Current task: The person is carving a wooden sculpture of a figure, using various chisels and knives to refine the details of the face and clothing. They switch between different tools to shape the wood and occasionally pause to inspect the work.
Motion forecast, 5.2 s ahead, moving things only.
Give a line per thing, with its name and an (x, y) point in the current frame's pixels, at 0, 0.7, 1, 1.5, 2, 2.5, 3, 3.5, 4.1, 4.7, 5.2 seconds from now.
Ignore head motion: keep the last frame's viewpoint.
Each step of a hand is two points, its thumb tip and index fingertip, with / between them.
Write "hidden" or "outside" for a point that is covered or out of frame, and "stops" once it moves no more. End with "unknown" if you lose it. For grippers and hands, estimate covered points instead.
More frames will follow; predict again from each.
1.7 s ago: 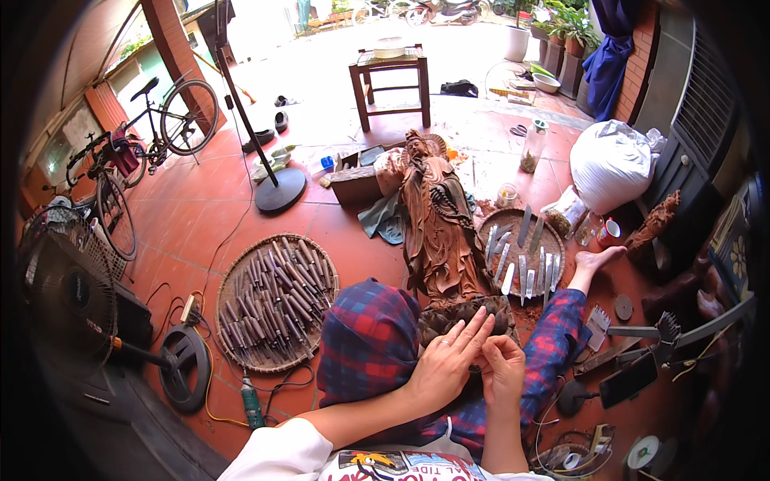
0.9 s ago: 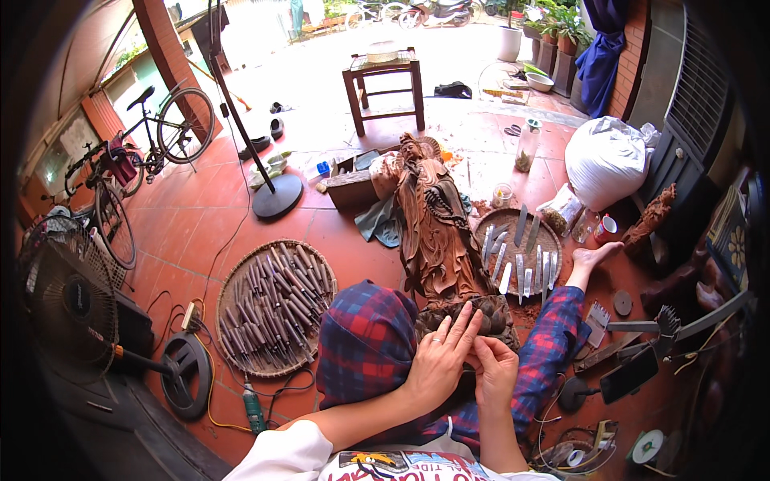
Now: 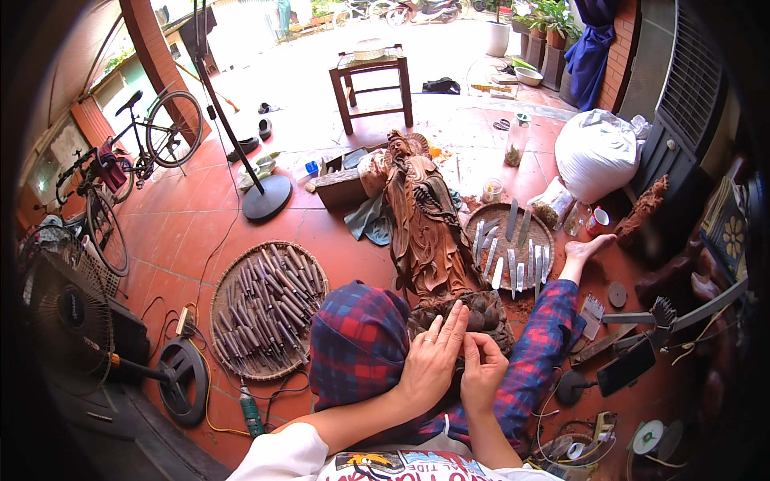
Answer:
left hand: (454, 350)/(462, 309) (450, 354)/(465, 307) (449, 354)/(465, 307) (450, 352)/(463, 306) (451, 352)/(462, 306) (449, 349)/(463, 308) (448, 350)/(464, 308) (461, 374)/(465, 310) (463, 382)/(475, 320) stops

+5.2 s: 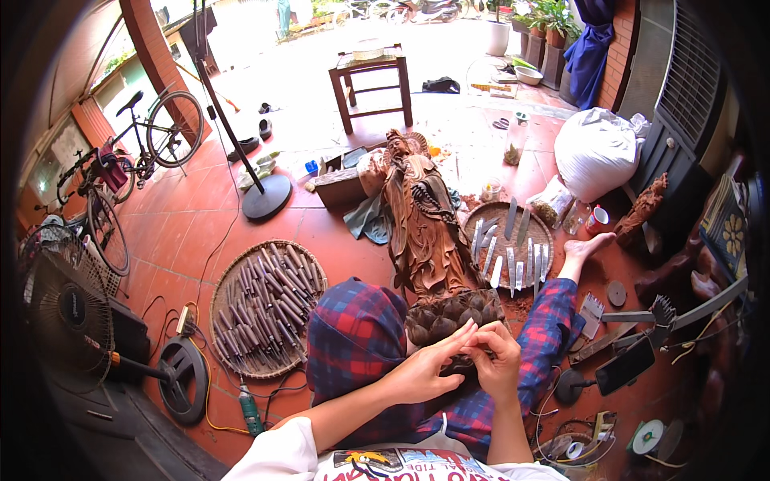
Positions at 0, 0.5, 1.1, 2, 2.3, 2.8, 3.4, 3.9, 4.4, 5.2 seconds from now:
left hand: (458, 381)/(473, 321) (459, 381)/(474, 323) (448, 361)/(467, 309) (451, 347)/(464, 307) (450, 347)/(463, 308) unknown

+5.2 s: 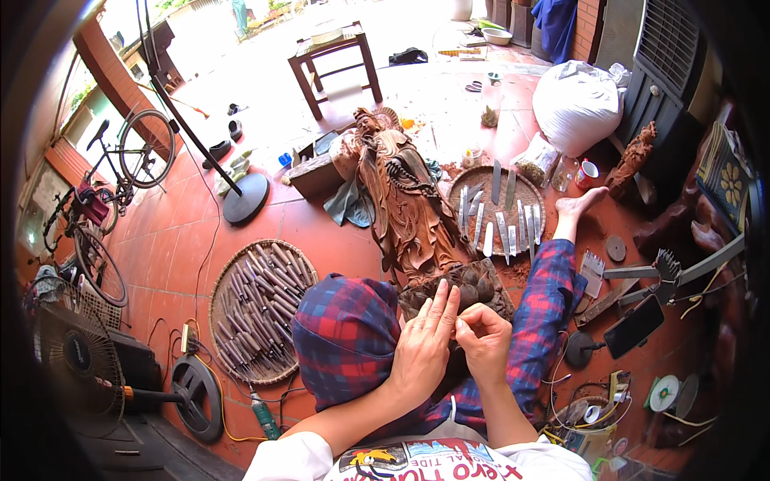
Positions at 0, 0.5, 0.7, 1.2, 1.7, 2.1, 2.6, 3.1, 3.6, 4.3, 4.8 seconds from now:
left hand: (442, 341)/(449, 288) (465, 359)/(445, 278) (463, 355)/(448, 279) (446, 341)/(448, 282) (444, 341)/(448, 284) (446, 334)/(452, 285) (446, 339)/(452, 284) (447, 341)/(455, 284) (459, 353)/(462, 286) (463, 348)/(452, 282) (451, 340)/(455, 283)

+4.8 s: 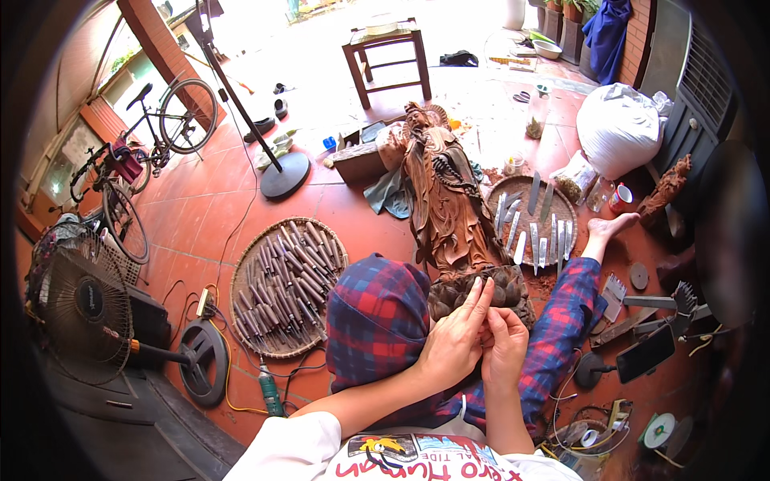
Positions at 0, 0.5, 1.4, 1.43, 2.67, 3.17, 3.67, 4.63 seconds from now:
left hand: (475, 336)/(489, 279) (473, 337)/(487, 280) (472, 340)/(488, 282) (472, 340)/(488, 282) (536, 314)/(565, 264) (539, 306)/(549, 296) (543, 302)/(546, 297) (531, 302)/(534, 294)
right hand: (495, 310)/(487, 312) (494, 310)/(487, 313) (492, 313)/(487, 319) (492, 312)/(487, 320) (565, 275)/(573, 278) (544, 276)/(558, 273) (545, 275)/(557, 275) (537, 282)/(549, 283)

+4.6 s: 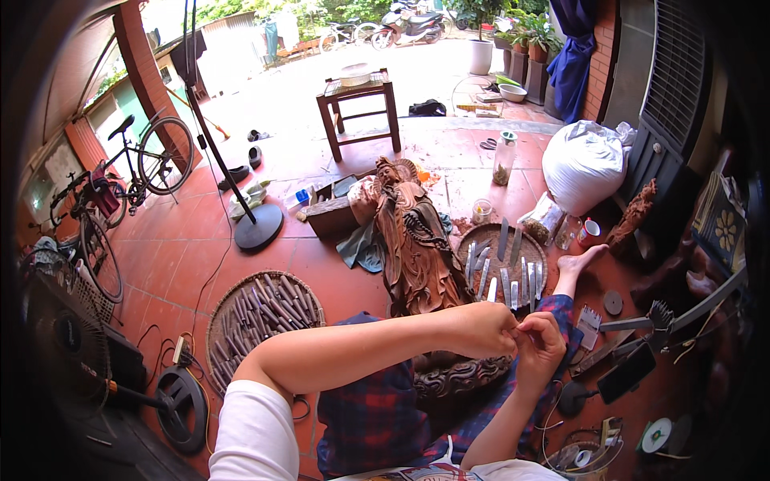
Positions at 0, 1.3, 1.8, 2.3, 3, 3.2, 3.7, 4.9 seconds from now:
left hand: (505, 347)/(507, 338) (501, 337)/(535, 281) (503, 331)/(533, 279) (507, 325)/(533, 279) (504, 328)/(533, 282) (505, 329)/(535, 282) (511, 331)/(538, 284) (508, 335)/(544, 289)
right hand: (510, 327)/(521, 327) (533, 321)/(529, 311) (529, 314)/(518, 291) (526, 319)/(522, 308) (530, 321)/(528, 315) (531, 321)/(529, 315) (529, 321)/(527, 318) (535, 325)/(535, 321)

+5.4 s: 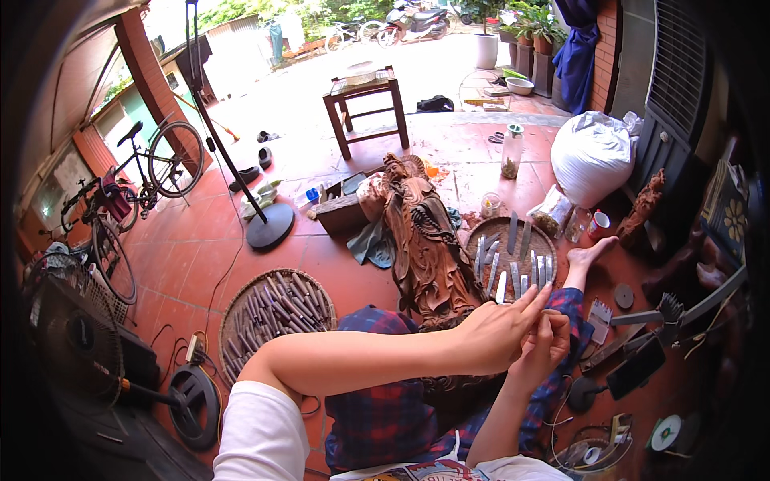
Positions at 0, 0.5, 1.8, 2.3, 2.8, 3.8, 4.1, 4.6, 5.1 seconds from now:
left hand: (520, 344)/(544, 284) (519, 343)/(532, 333) (520, 342)/(525, 334) (517, 343)/(525, 334) (519, 342)/(526, 332) (514, 341)/(537, 314) (505, 338)/(553, 283) (510, 341)/(549, 282) (516, 327)/(554, 279)
right hand: (541, 317)/(542, 319) (525, 320)/(535, 324) (522, 319)/(534, 326) (520, 319)/(533, 326) (522, 319)/(534, 326) (526, 316)/(536, 317) (541, 318)/(537, 300) (540, 313)/(532, 288) (544, 315)/(540, 295)

